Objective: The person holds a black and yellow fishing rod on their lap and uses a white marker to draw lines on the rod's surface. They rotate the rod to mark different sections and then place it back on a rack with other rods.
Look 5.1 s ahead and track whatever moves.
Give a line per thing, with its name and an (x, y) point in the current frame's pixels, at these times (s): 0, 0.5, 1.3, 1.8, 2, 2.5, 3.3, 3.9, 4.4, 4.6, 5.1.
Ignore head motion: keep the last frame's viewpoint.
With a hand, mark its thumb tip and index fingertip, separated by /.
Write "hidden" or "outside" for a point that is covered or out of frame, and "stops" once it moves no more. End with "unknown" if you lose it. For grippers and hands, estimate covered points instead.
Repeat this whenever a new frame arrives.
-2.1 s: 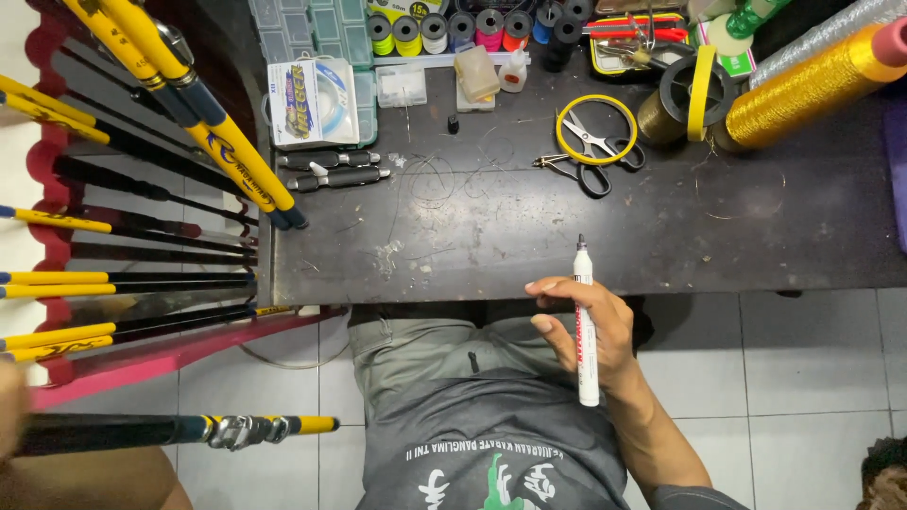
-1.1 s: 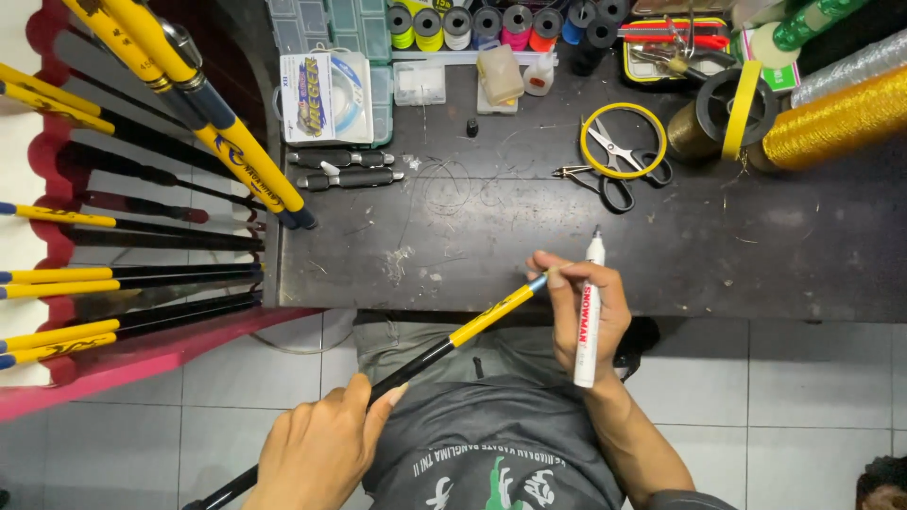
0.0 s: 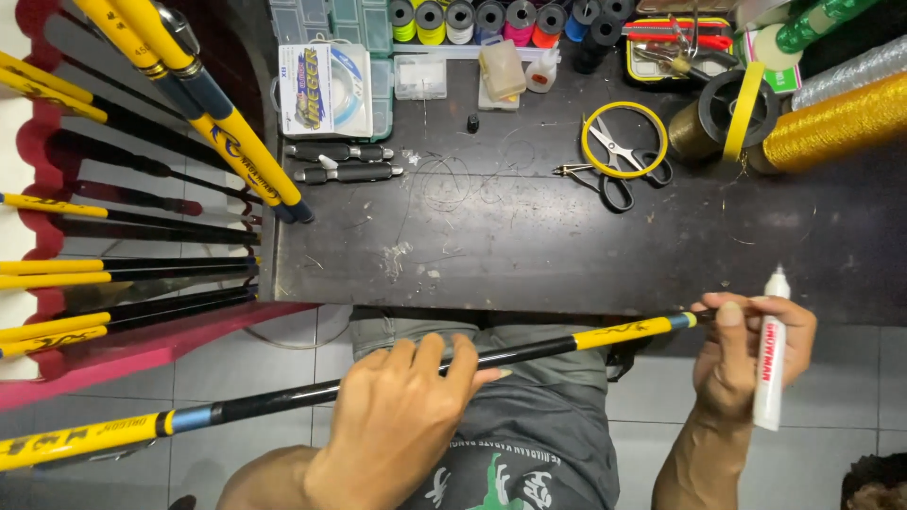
black and yellow telescopic fishing rod: (340, 390) (361, 370) (370, 317) (300, 276) (285, 269) (296, 278) (274, 273) (341, 213) (372, 240) (397, 226) (399, 163)
white Snowman marker: (771, 350) (858, 365) outside (851, 284) (814, 273) (799, 278) (793, 275) outside outside (869, 209) outside
left hand: (501, 373)/(454, 351) (556, 359)/(503, 328) (571, 323)/(519, 306) (418, 277)/(373, 255) (369, 280)/(339, 242) (341, 300)/(306, 254) (488, 297)/(454, 229) (574, 182)/(541, 176) (603, 207)/(602, 176) (646, 213)/(632, 166) (616, 126)/(619, 128)
right hand: (724, 305)/(756, 300) (827, 311)/(861, 314) (894, 311)/outside (808, 227)/(853, 227) (763, 219)/(808, 218) (748, 227)/(791, 225) (713, 232)/(786, 231) outside outside/(878, 148) (801, 188)/(774, 102) outside

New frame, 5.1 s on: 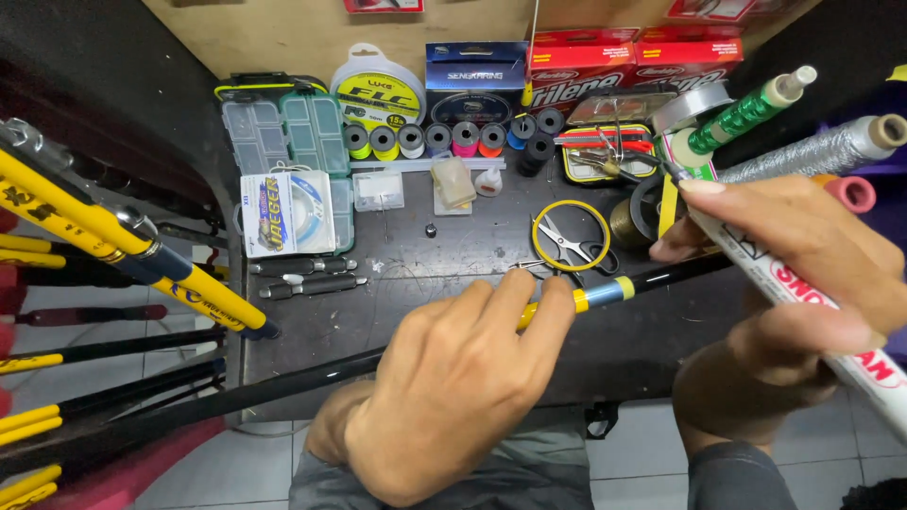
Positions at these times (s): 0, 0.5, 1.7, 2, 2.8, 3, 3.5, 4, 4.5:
black and yellow telescopic fishing rod: (340, 370) (318, 331) (317, 322) (314, 320) (309, 319) stops
white Snowman marker: (801, 293) (787, 282) (759, 262) (753, 261) (747, 262) (745, 258) (755, 254) stops
left hand: (539, 298)/(542, 300) (501, 255)/(504, 260) (498, 245)/(497, 256) (505, 244)/(495, 256) (508, 244)/(491, 258) (512, 245)/(491, 255) (505, 240)/(490, 256) (506, 243)/(490, 250) (505, 241)/(485, 261)
right hand: (823, 322)/(688, 188) (689, 281)/(678, 249) (649, 246)/(640, 227) (645, 256)/(635, 231) (633, 257)/(627, 233) (629, 256)/(626, 230) (643, 259)/(633, 232) (636, 251)/(627, 233) (642, 254)/(633, 227)

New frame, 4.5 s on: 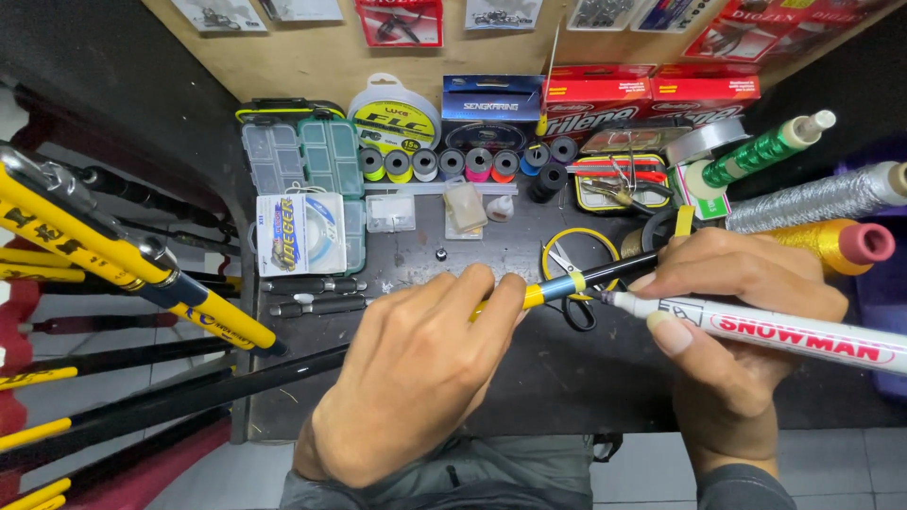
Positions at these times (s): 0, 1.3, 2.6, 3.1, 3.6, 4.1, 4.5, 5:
white Snowman marker: (765, 329) (747, 334) (753, 327) (753, 325) (757, 325) (755, 324) (751, 331) (748, 328)
left hand: (515, 291)/(495, 311) (508, 300)/(491, 314) (508, 301)/(489, 310) stops
right hand: (654, 319)/(645, 286) (620, 297)/(609, 291) (623, 294)/(610, 285) (625, 291)/(612, 286) (627, 290)/(612, 288) (623, 287)/(608, 282) (621, 295)/(608, 291) (616, 293)/(603, 290)

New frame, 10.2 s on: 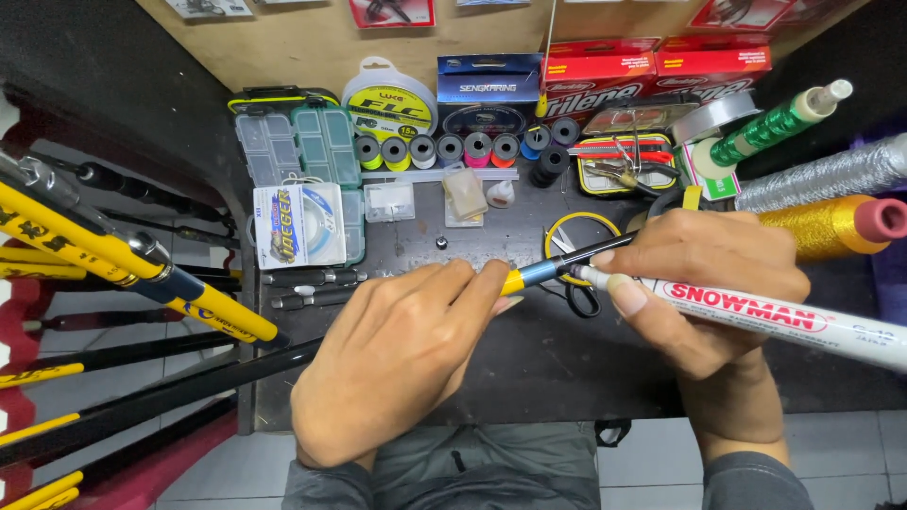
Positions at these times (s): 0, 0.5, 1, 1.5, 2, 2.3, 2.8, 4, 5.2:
left hand: (505, 304)/(489, 288) (504, 302)/(487, 291) (503, 297)/(487, 287) (502, 293)/(476, 299) (501, 295)/(478, 294) (485, 307)/(492, 271) (503, 308)/(491, 282) (504, 300)/(486, 290) (502, 295)/(482, 294)

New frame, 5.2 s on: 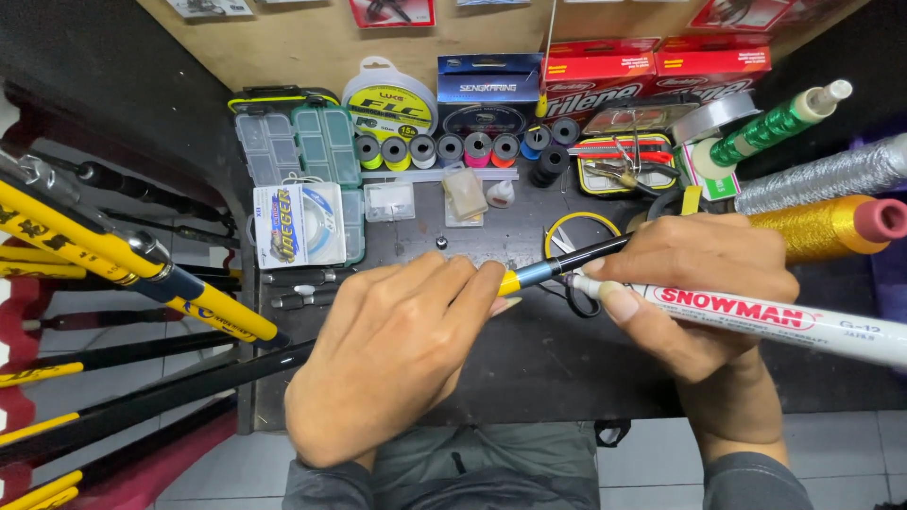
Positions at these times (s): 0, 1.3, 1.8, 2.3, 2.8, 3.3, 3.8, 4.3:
black and yellow telescopic fishing rod: (298, 354) (298, 353) (298, 354) (298, 355) (298, 354) (300, 362) (302, 376) (312, 390)
white Snowman marker: (737, 312) (741, 309) (741, 312) (743, 312) (735, 313) (779, 302) (851, 258) (802, 300)
left hand: (502, 295)/(482, 293) (490, 302)/(489, 275) (458, 307)/(484, 282) (456, 314)/(487, 283) (463, 308)/(487, 284) (505, 316)/(491, 296) (510, 330)/(504, 298) (504, 330)/(514, 321)
right hand: (603, 278)/(587, 281) (609, 272)/(596, 277) (606, 279)/(593, 285) (611, 276)/(596, 279) (602, 275)/(588, 279) (696, 287)/(675, 237) (754, 220)/(765, 177) (702, 280)/(743, 235)

